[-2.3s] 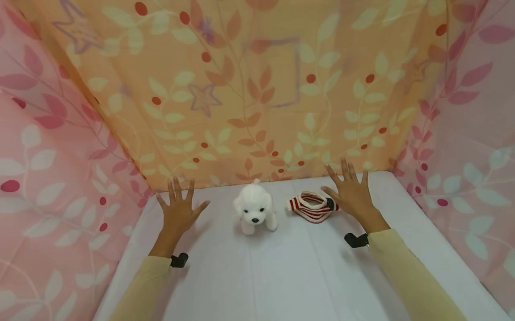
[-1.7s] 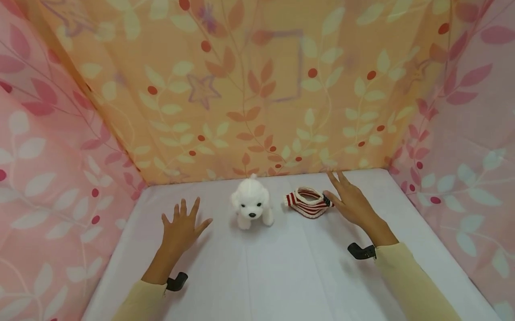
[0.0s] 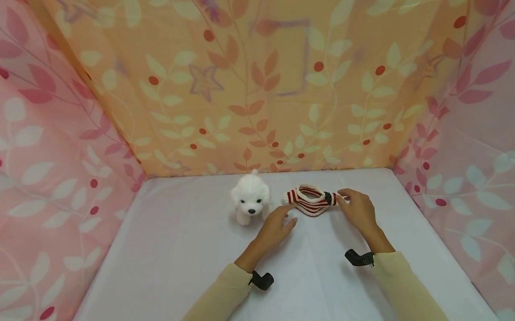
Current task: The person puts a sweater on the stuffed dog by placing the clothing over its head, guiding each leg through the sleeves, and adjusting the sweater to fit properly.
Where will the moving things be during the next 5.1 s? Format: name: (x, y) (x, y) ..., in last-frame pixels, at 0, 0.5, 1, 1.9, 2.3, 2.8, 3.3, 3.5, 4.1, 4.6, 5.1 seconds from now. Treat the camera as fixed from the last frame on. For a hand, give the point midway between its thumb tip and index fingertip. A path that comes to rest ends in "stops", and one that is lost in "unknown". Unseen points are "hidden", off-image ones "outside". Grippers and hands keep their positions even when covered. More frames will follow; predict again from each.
red and white striped sweater: (311, 200) (312, 199) (312, 200) (317, 193) (307, 184) (267, 178) (249, 182) stops
left hand: (296, 212) (299, 196) (302, 201) (306, 191) (293, 184) (249, 175) (229, 179) (230, 181) (230, 182) (207, 178) (227, 193)
right hand: (338, 195) (330, 191) (324, 201) (333, 188) (327, 179) (284, 169) (266, 171) (265, 172) (262, 175) stops

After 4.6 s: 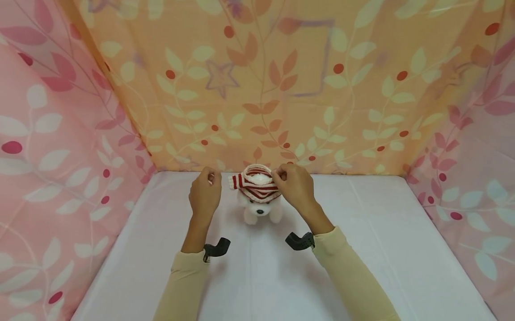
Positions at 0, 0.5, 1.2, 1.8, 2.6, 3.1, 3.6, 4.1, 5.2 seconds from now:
red and white striped sweater: (258, 185) (259, 185) (262, 186) (262, 186) (264, 186) (263, 187) (263, 191) (261, 197) (261, 197)
left hand: (219, 175) (237, 192) (244, 192) (243, 192) (245, 194) (244, 195) (238, 196) (232, 199) (242, 196)
right hand: (274, 176) (275, 177) (280, 173) (286, 197) (282, 197) (281, 197) (284, 199) (280, 207) (282, 196)

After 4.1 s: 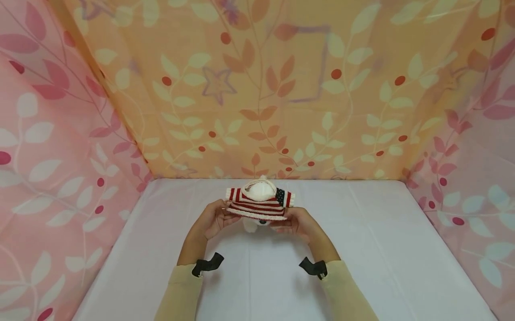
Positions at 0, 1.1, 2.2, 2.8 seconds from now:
left hand: (230, 206) (241, 202) (240, 207) (249, 219)
right hand: (279, 214) (281, 202) (283, 208) (272, 217)

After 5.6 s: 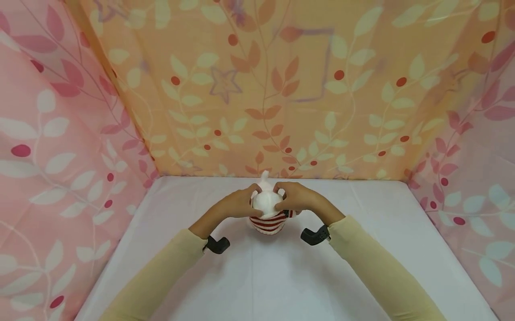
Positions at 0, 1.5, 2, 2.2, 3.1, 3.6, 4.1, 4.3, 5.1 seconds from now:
left hand: (261, 205) (257, 202) (254, 204) (253, 203) (253, 207) (251, 207) (248, 200) (243, 200) (267, 228)
right hand: (274, 203) (274, 198) (278, 201) (279, 200) (282, 207) (280, 207) (285, 200) (282, 183) (262, 193)

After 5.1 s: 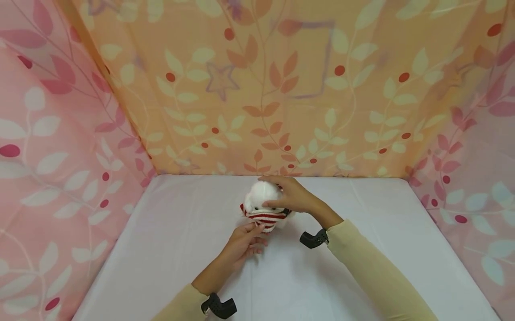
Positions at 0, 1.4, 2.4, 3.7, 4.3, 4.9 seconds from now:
white stuffed dog: (264, 201) (266, 204) (266, 204) (269, 209) (277, 227) (276, 232)
red and white striped sweater: (266, 218) (267, 223) (267, 223) (271, 222) (276, 207) (276, 209)
left hand: (265, 228) (239, 221) (251, 210) (256, 218) (263, 222) (255, 229)
right hand: (260, 193) (287, 178) (279, 212) (282, 221) (288, 223) (289, 227)

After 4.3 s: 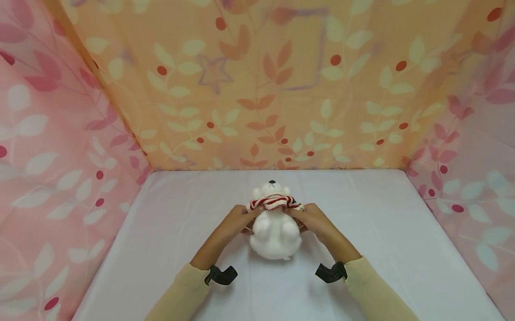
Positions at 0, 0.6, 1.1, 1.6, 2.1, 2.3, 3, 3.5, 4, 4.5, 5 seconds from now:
white stuffed dog: (274, 222) (274, 226) (274, 227) (270, 228) (267, 227) (266, 226) (268, 232) (272, 230) stops
red and white striped sweater: (274, 202) (274, 204) (274, 203) (269, 202) (270, 204) (271, 204) (268, 211) stops
left hand: (260, 217) (253, 224) (255, 215) (256, 216) (254, 215) (254, 214) (262, 227) (260, 224) (260, 224) (262, 223) (248, 211)
right hand: (286, 218) (287, 222) (291, 223) (274, 230) (262, 230) (262, 227) (269, 226) (270, 216) (264, 214) (266, 214) (272, 209)

